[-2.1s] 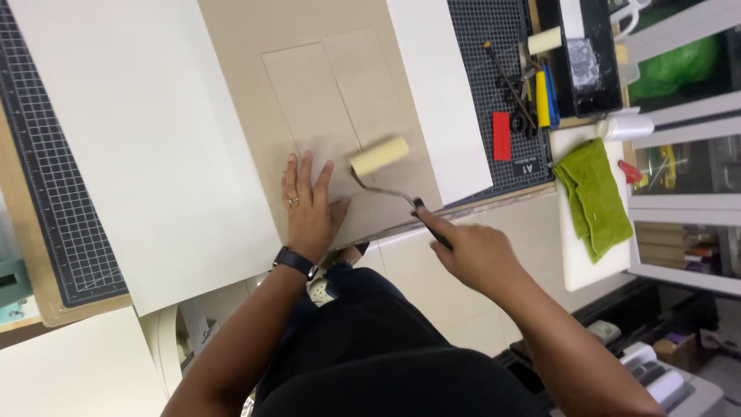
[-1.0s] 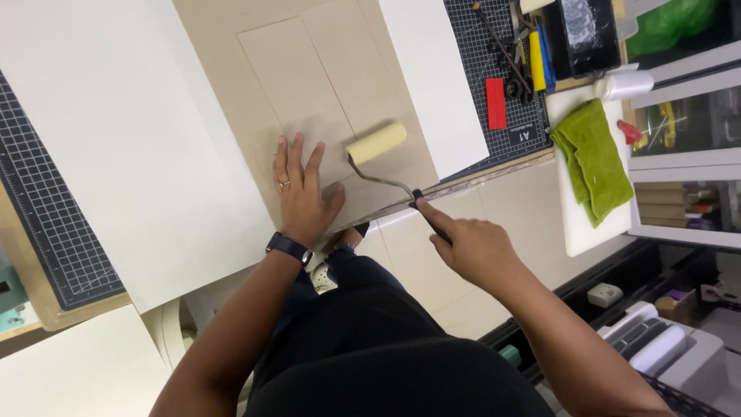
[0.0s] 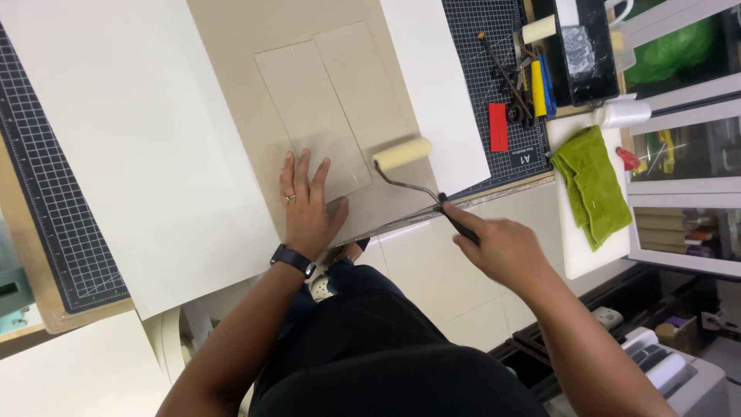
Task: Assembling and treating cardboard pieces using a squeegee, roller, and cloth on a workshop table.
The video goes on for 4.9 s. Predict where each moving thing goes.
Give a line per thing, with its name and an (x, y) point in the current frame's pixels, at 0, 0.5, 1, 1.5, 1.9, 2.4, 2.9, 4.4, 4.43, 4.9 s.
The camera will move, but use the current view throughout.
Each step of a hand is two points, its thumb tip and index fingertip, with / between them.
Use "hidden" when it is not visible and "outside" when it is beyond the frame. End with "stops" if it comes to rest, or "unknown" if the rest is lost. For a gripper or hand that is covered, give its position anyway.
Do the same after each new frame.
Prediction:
paint roller with black handle: (402, 154) (366, 68) (393, 126) (511, 107) (591, 50) (585, 36) stops
small rectangular cardboard piece: (365, 95) (365, 95) (365, 95) (365, 95) (365, 95) (365, 95) (367, 97) (402, 94) (402, 94) (436, 90)
small rectangular cardboard piece: (311, 122) (311, 122) (311, 122) (316, 119) (305, 124) (292, 146) (284, 148) stops
left hand: (345, 201)/(328, 162) (344, 202)/(327, 162) (343, 199)/(329, 164) (336, 146)/(308, 104) (325, 45)/(294, 16) (301, 39)/(274, 17) (384, 112)/(341, 98) (443, 107)/(360, 98) (443, 107)/(360, 99) (474, 113)/(390, 94)
right hand: (458, 236)/(447, 206) (417, 155)/(404, 122) (443, 215)/(432, 181) (567, 220)/(566, 182) (603, 124)/(610, 101) (533, 124)/(531, 109) (400, 118)/(405, 86) (422, 85)/(398, 94) (422, 86)/(400, 95) (451, 91)/(433, 86)

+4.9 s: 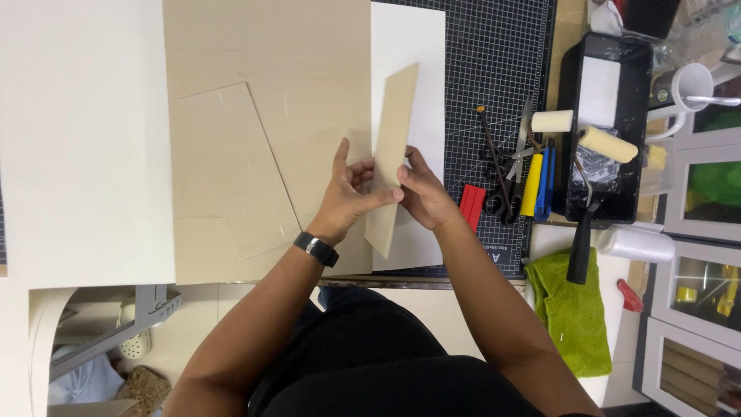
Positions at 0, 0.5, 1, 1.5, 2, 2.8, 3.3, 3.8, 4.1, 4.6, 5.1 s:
small rectangular cardboard piece: (391, 156) (414, 145) (404, 134) stops
left hand: (405, 198)/(344, 144) (367, 116)/(373, 99) (366, 109)/(376, 92) (367, 108)/(379, 90) (364, 110)/(377, 89) (363, 116)/(375, 89) (362, 103)/(374, 81) (361, 77)/(380, 61) (362, 77)/(379, 62) (362, 80)/(345, 78) (368, 85)/(363, 65)
right hand: (396, 164)/(392, 150) (381, 153)/(430, 128) (371, 141)/(422, 115) (370, 139)/(421, 115) (371, 142)/(419, 115) (368, 142)/(420, 115) (367, 144)/(419, 115) (367, 144)/(418, 115) (367, 145)/(418, 116) (368, 145)/(418, 116) (377, 145)/(420, 118)

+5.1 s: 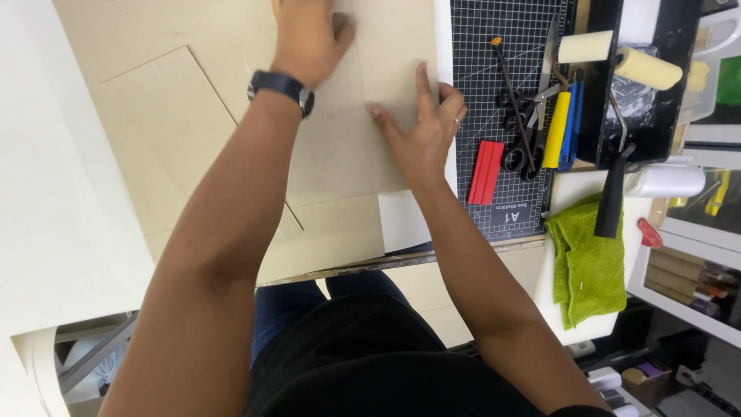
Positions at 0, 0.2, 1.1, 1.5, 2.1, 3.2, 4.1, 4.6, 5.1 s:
left hand: (348, 27)/outside (368, 121)/(366, 74) (396, 190)/(384, 148) (396, 191)/(385, 148) (383, 203)/(376, 159) (372, 91)/(365, 65) (372, 83)/(374, 32) (378, 61)/outside (377, 79)/(369, 21)
right hand: (371, 110)/(421, 67) (384, 108)/(422, 69) (391, 102)/(423, 67) (391, 103)/(423, 67) (384, 109)/(423, 69) (401, 110)/(446, 69) (375, 131)/(410, 80) (386, 186)/(384, 173) (397, 204)/(379, 185)

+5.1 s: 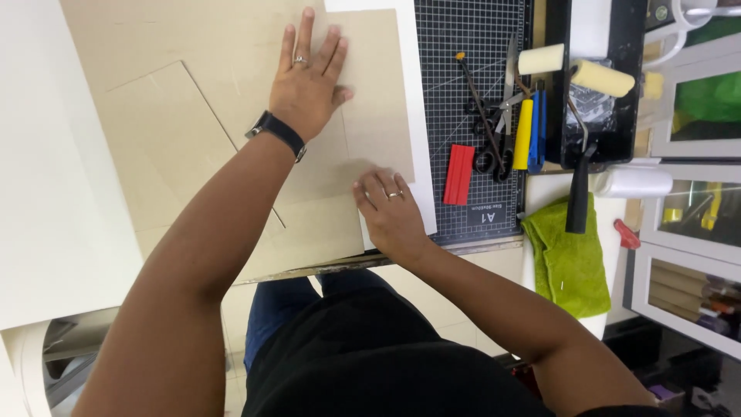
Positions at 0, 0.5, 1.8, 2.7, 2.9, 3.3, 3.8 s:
small rectangular cardboard piece: (185, 151) (185, 151) (184, 174) (181, 175) (175, 173) (135, 174) (181, 162)
green cloth: (567, 257) (567, 257) (556, 175) (339, 62) (299, 84) (297, 75) (236, 37)
left hand: (353, 89)/(345, 40) (362, 181)/(358, 126) (226, 173)/(228, 140) (294, 204)/(291, 165) (264, 204)/(266, 158) (228, 199)/(228, 160) (177, 60)/outside
right hand: (374, 202)/(356, 184) (419, 216)/(418, 196) (574, 198)/(629, 198) (361, 84)/(377, 54) (299, 105)/(327, 78) (325, 94)/(303, 50) (258, 48)/(212, 23)

